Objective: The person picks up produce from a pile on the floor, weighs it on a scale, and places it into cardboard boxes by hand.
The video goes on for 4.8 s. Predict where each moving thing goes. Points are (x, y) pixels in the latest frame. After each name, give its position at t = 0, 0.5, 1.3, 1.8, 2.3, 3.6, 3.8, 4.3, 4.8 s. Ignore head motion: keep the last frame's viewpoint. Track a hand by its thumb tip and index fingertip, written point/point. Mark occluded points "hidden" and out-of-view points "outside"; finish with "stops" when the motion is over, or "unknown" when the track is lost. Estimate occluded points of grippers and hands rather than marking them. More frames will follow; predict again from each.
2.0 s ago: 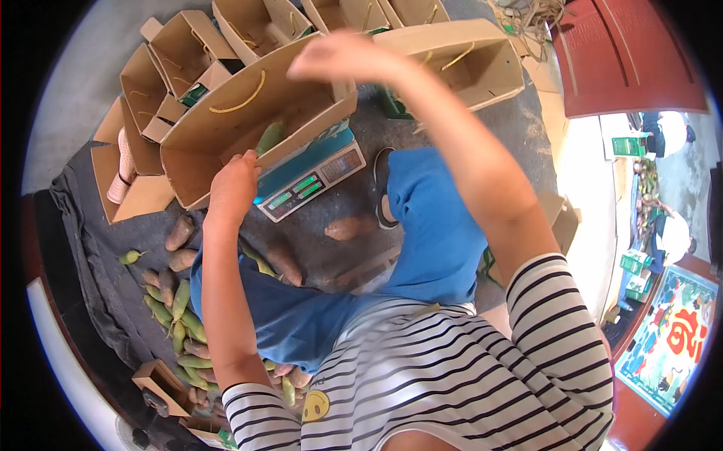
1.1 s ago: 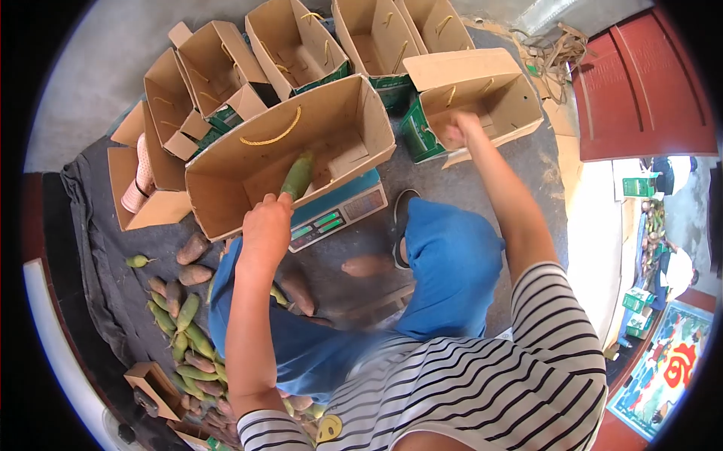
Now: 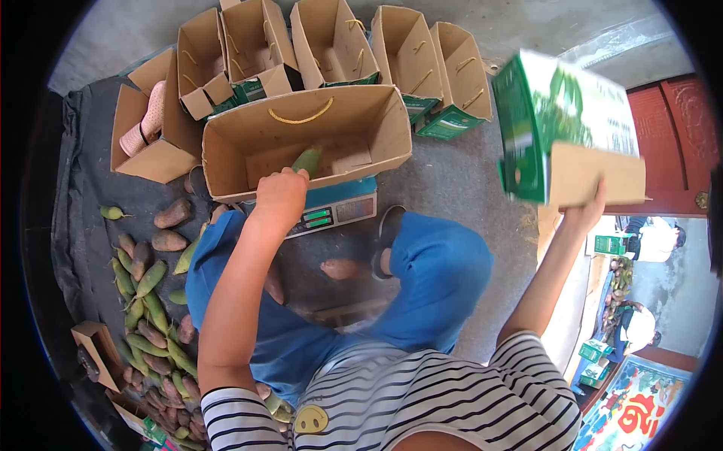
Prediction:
green and white cardboard box: (567, 133) (437, 59) hidden hidden hidden (429, 67) stops
green cardboard box with open flaps: (539, 281) (539, 281) (539, 281) (539, 281) (539, 281) (539, 281) (539, 281) (523, 254) (503, 125)
reddish sweet potato: (342, 269) (342, 269) (342, 269) (352, 267) (358, 267) hidden hidden (286, 171) (286, 171)
left hand: (293, 191)/(295, 183) (292, 187)/(296, 181) (333, 198)/(336, 182) (340, 269)/(343, 253) (365, 280)/(343, 265) (331, 204)/(332, 189) stops
right hand: (602, 179)/(595, 168) (459, 48)/(458, 53) (362, 172)/(359, 166) (365, 169)/(357, 164) (365, 172)/(358, 167) (526, 156)/(512, 142) (539, 236)/(546, 238) (518, 230)/(520, 232) (492, 135)/(496, 131)

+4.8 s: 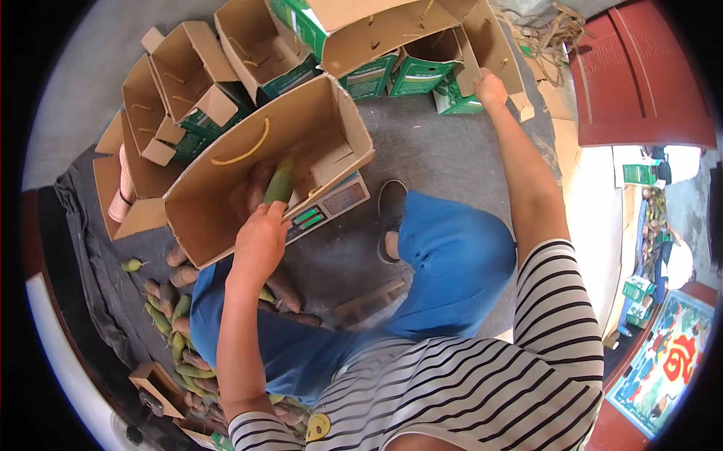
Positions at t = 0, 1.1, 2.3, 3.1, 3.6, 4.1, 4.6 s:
green cardboard box with open flaps: (480, 65) (440, 105) stops
long green radish: hidden (176, 375) (197, 352) (278, 154) stops
large dark sweet potato: hidden hidden hidden (281, 329) (294, 321) (286, 314) (144, 308)
left hand: (285, 224)/(281, 209) (149, 296)/(139, 283) (198, 363)/(188, 360) (265, 343)/(261, 341) (281, 320)/(269, 324) (296, 317)/(277, 317) (150, 341)/(127, 348)
right hand: (476, 79)/(480, 72) (299, 211)/(283, 197) (300, 208)/(301, 199) (303, 207)/(295, 197) (296, 210)/(292, 199) (299, 208)/(294, 196) (303, 206)/(302, 197)

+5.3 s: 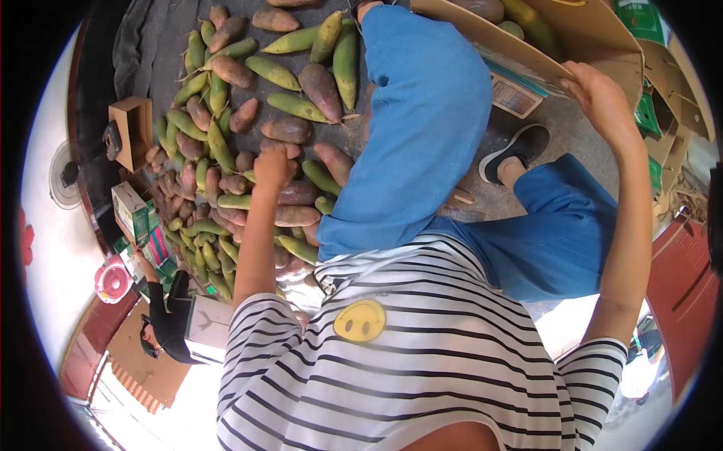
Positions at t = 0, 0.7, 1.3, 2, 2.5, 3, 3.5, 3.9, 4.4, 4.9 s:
brown sweet potato: (334, 162) (336, 160) (320, 102) (539, 56) stops
long purple sweet potato: (375, 109) (375, 109) hidden hidden (378, 106) (360, 104) outside (602, 75) stops
left hand: (293, 163)/(281, 153) (359, 173)/(328, 178) (313, 115)/(326, 112) outside (384, 128)/(364, 116) (360, 109)/(367, 117) (546, 5)/outside (599, 44)/(601, 14) (553, 35)/(548, 10) (549, 43)/(539, 19)
right hand: (568, 82)/(566, 68) (567, 78)/(565, 64) (571, 83)/(571, 70) (574, 85)/(572, 74) (565, 81)/(564, 70) (573, 85)/(571, 75) (575, 87)/(573, 81) (574, 91)/(572, 82) (599, 80)/(605, 81) (582, 116)/(588, 115)

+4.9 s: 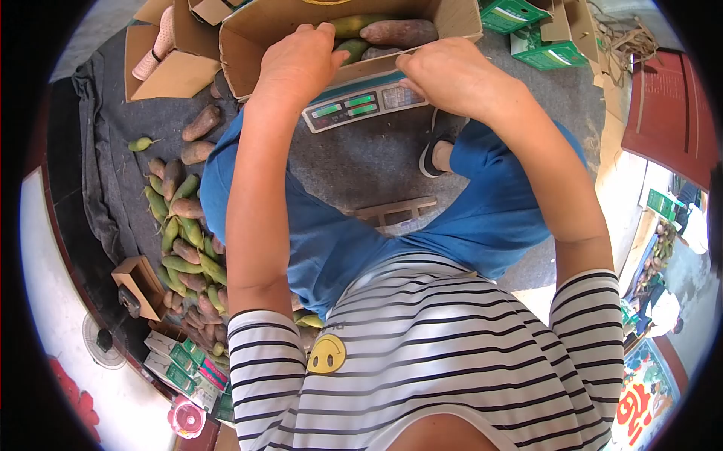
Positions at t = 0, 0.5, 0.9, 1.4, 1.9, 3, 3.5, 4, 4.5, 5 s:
cardboard box with yellow rope handle: (350, 36) (350, 36) (350, 36) (350, 36) (350, 36) (350, 36) (350, 36) (342, 29) (348, 28) (541, 113)
left hand: (341, 52)/(323, 40) (347, 53)/(326, 40) (347, 77)/(331, 46) (336, 79)/(330, 49) (344, 75)/(337, 51) (347, 72)/(336, 52) (350, 75)/(341, 57) (343, 75)/(342, 68) (353, 78)/(350, 73) (524, 150)/(520, 150)
right hand: (409, 81)/(418, 73) (406, 79)/(413, 70) (405, 71)/(411, 60) (409, 62)/(422, 54) (405, 65)/(416, 56) (403, 63)/(413, 56) (391, 64)/(406, 56) outside outside (568, 131)/(571, 127)

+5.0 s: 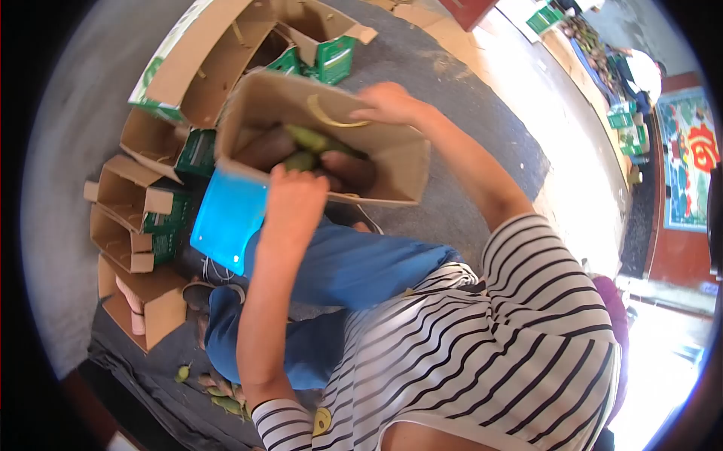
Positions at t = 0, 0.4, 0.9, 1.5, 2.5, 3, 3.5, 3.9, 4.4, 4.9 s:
cardboard box with yellow rope handle: (323, 138) (484, 153) (519, 178) (442, 230) stops
green and white cardboard box: (203, 59) (203, 59) (203, 59) (202, 65) (186, 210) (203, 220) (200, 231) stops
plump brown sweet potato: hidden hidden hidden hidden hidden hidden hidden (367, 391) (346, 409) (322, 396)
left hand: (313, 191)/(313, 193) (350, 170)/(351, 155) (218, 227)/(215, 220) (235, 237)/(224, 231) (268, 261)/(256, 255) (240, 283)/(225, 270) (319, 364)/(309, 370) (342, 384)/(332, 389) (343, 390)/(337, 387) (324, 390)/(311, 405)
right hand: (354, 118)/(360, 107) (510, 174)/(514, 179) (554, 177)/(561, 177) (203, 44)/(216, 56) (213, 216)/(209, 208) (229, 218)/(225, 217) (222, 229)/(212, 231) stops

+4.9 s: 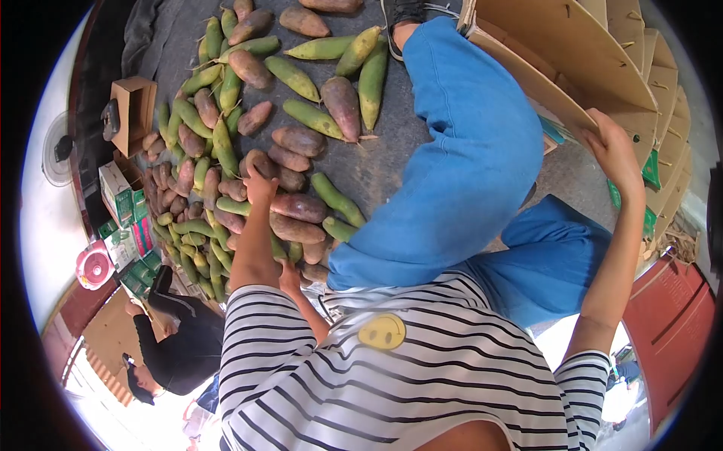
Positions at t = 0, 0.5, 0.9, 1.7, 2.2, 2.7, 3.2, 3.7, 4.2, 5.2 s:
plump brown sweet potato: (259, 167) (258, 164) (376, 16) (544, 64) stops
plump purple sweet potato: hidden hidden hidden (365, 157) (387, 154) (373, 137) outside (580, 91) stops
small gray-brown sweet potato: hidden hidden hidden hidden hidden hidden hidden hidden (371, 174) (594, 49)
left hand: (278, 179)/(249, 163) (271, 148)/(260, 165) (410, 34)/outside (309, 181)/(302, 160) (380, 175)/(379, 141) (389, 147)/(373, 128) (563, 17)/outside (402, 33)/(388, 8) (364, 191)/(362, 156) (544, 13)/outside

